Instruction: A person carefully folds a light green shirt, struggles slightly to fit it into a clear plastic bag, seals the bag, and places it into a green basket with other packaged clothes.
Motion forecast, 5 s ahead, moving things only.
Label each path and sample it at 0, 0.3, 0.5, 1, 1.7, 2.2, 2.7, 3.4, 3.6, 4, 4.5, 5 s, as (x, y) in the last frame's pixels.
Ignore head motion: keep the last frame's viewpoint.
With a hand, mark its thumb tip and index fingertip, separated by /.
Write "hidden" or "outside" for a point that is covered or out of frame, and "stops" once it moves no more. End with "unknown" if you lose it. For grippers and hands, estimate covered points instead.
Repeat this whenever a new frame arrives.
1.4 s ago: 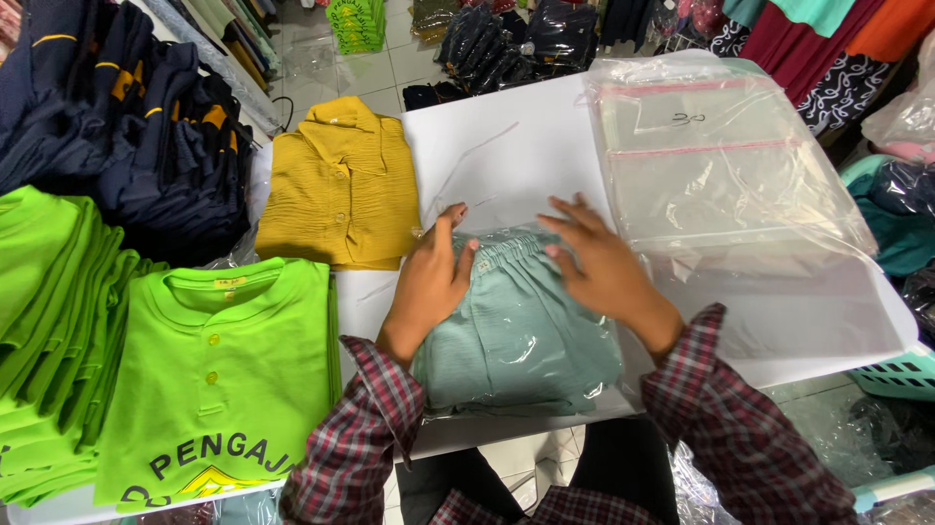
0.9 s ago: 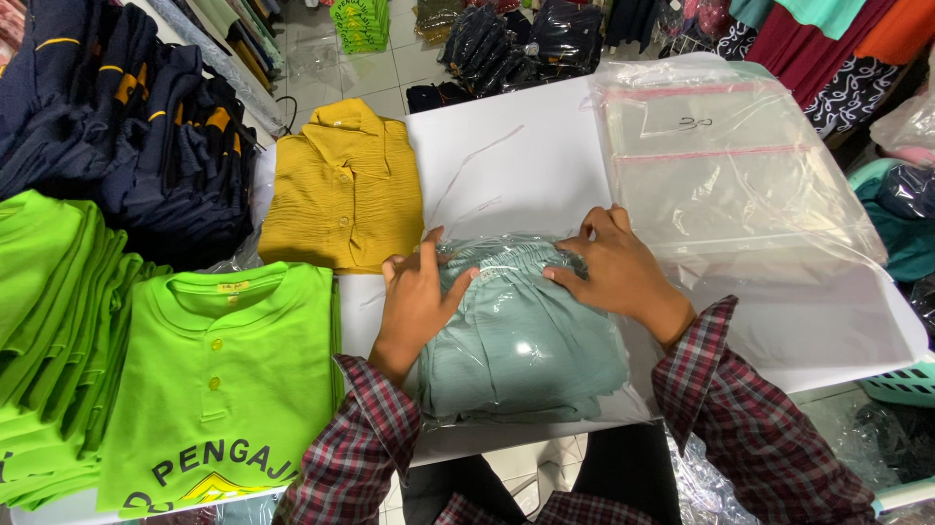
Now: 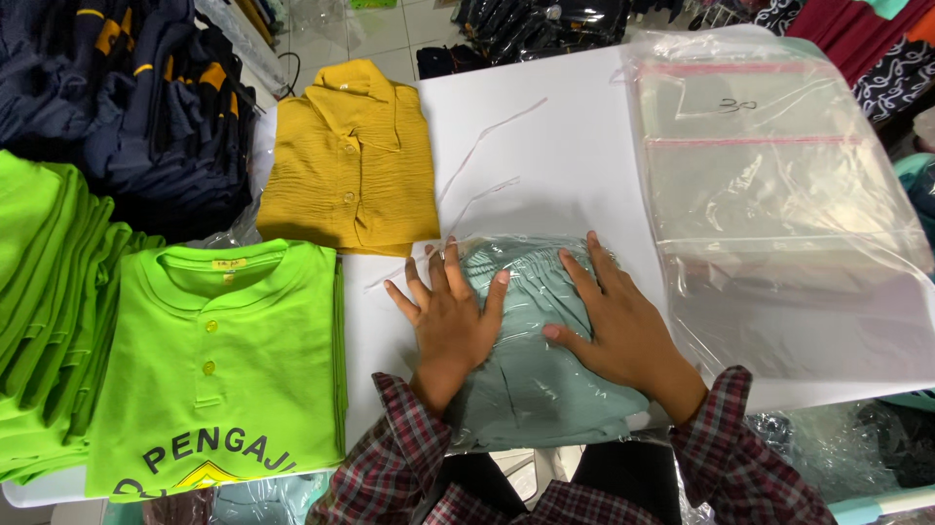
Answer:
pale green clothes in a clear plastic bag: (538, 343) (536, 341) (534, 340) (536, 342) (533, 332) (525, 343) (468, 427) (304, 466) (265, 470) (244, 466) (286, 440) (266, 429)
left hand: (506, 277)/(449, 245) (508, 279)/(450, 254) (509, 277)/(450, 251) (466, 256)/(416, 238) (456, 244)/(406, 230) (443, 275)/(377, 238) (324, 431)/(183, 400) outside/(189, 509) outside/(167, 513) outside outside/(274, 509) (264, 477)/(228, 486)
right hand: (540, 329)/(561, 252) (538, 330)/(558, 258) (538, 327)/(557, 258) (571, 255)/(564, 262) (603, 219)/(624, 225) (597, 285)/(598, 262) (555, 356)/(554, 340) (340, 410)/(333, 390) (303, 415)/(301, 401) (337, 417)/(298, 431) (369, 403)/(333, 424) (349, 395)/(315, 406)

